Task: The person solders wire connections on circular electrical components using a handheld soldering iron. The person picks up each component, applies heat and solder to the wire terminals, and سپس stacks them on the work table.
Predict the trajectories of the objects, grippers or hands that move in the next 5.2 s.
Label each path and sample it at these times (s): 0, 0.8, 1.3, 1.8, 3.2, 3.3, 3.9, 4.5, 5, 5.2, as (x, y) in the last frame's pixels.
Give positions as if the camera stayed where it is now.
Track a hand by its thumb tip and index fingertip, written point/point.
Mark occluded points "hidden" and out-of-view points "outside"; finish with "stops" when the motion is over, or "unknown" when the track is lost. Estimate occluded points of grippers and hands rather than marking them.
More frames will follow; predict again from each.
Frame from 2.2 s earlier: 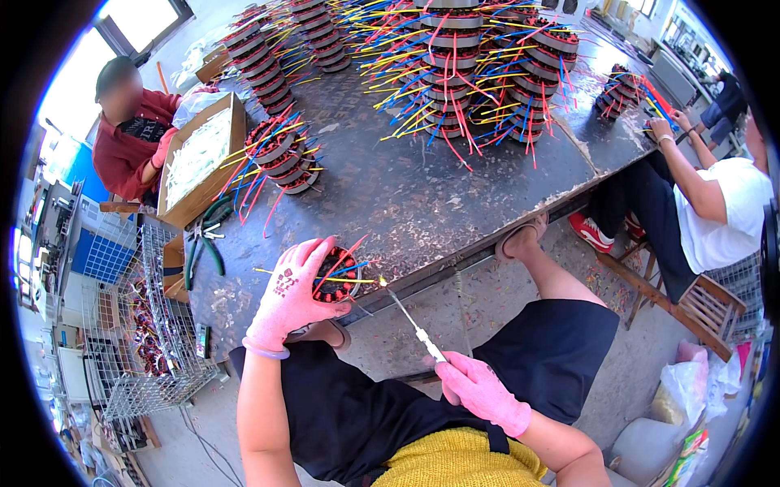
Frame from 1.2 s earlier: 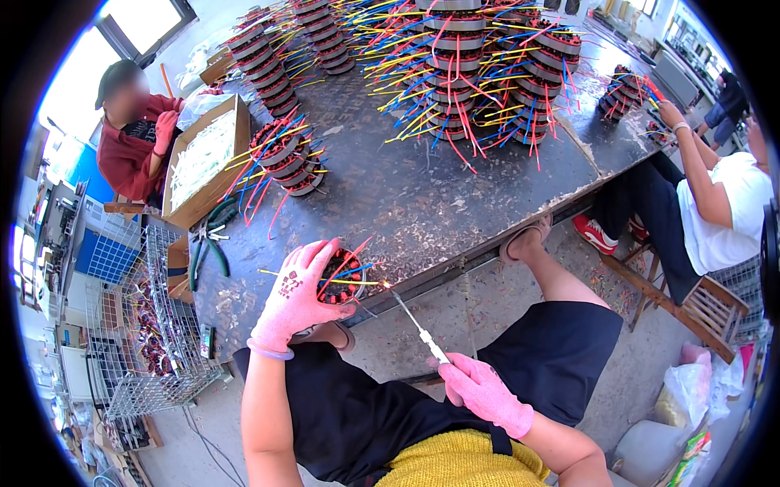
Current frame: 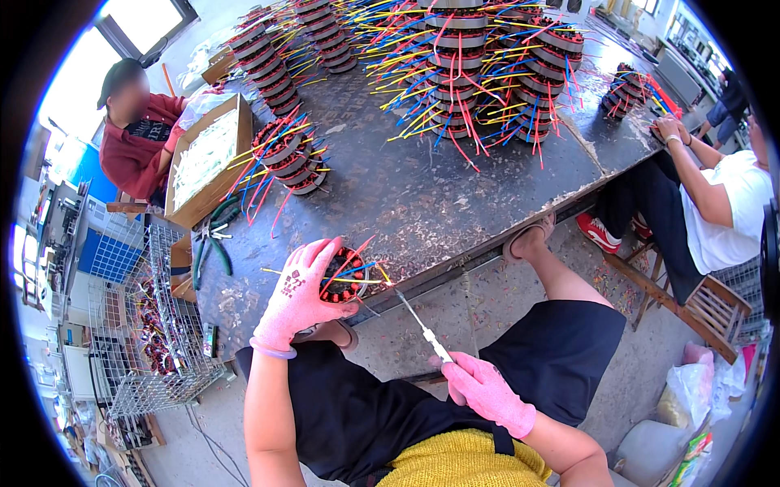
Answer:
round wound stator with colored wires: hidden (341, 275) (332, 272) (328, 302) (341, 278) (342, 277) (342, 276) (339, 276) (339, 277) (334, 280)
white-handled soldering torch: (434, 341) (435, 340) (462, 324) (508, 309) (450, 327) (449, 326) (446, 327) (443, 329) stops
right hand: (446, 366)/(432, 366) (447, 366)/(432, 365) (476, 353)/(458, 348) (517, 335)/(497, 332) (457, 349)/(439, 344) (457, 349)/(439, 343) unknown

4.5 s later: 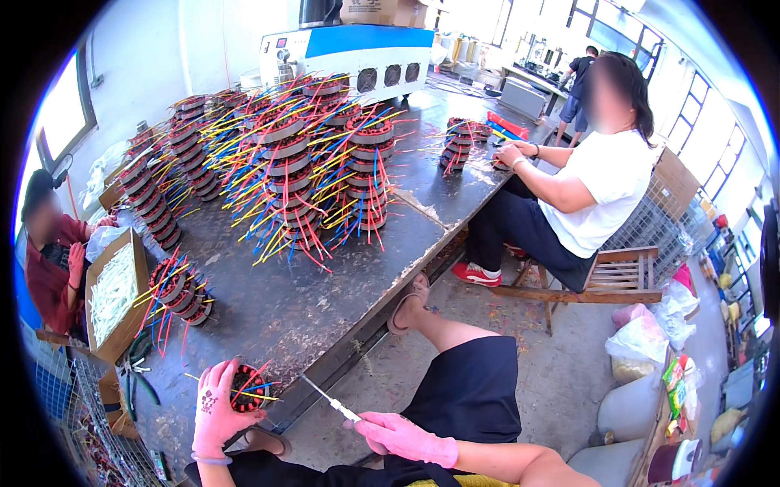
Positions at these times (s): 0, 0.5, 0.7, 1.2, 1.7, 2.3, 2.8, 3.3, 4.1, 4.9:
right hand: (355, 425)/(341, 425) (354, 426)/(343, 434) (355, 428)/(345, 435) (362, 433)/(351, 434) (360, 439)/(348, 440) (361, 439)/(350, 440) (360, 439)/(349, 440) (360, 439)/(349, 439) (356, 439)/(346, 442) (355, 438)/(350, 446)

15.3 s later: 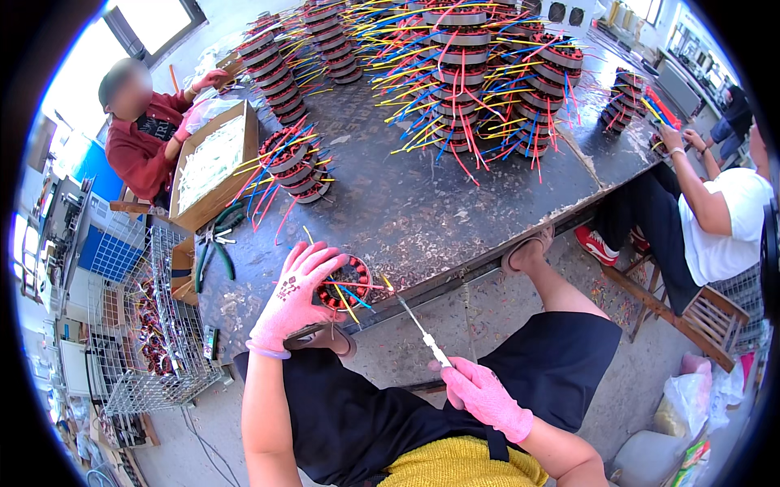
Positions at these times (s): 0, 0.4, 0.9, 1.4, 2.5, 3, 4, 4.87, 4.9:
white-handled soldering torch: (433, 346) (433, 345) (433, 345) (444, 344) (432, 348) (430, 347) (493, 325) (500, 325) (500, 325)
right hand: (445, 371)/(430, 370) (444, 369)/(429, 369) (445, 369)/(429, 370) (455, 368)/(438, 367) (443, 371)/(428, 371) (442, 371)/(427, 371) (505, 354)/(483, 349) (512, 350)/(489, 345) (512, 350)/(489, 345)

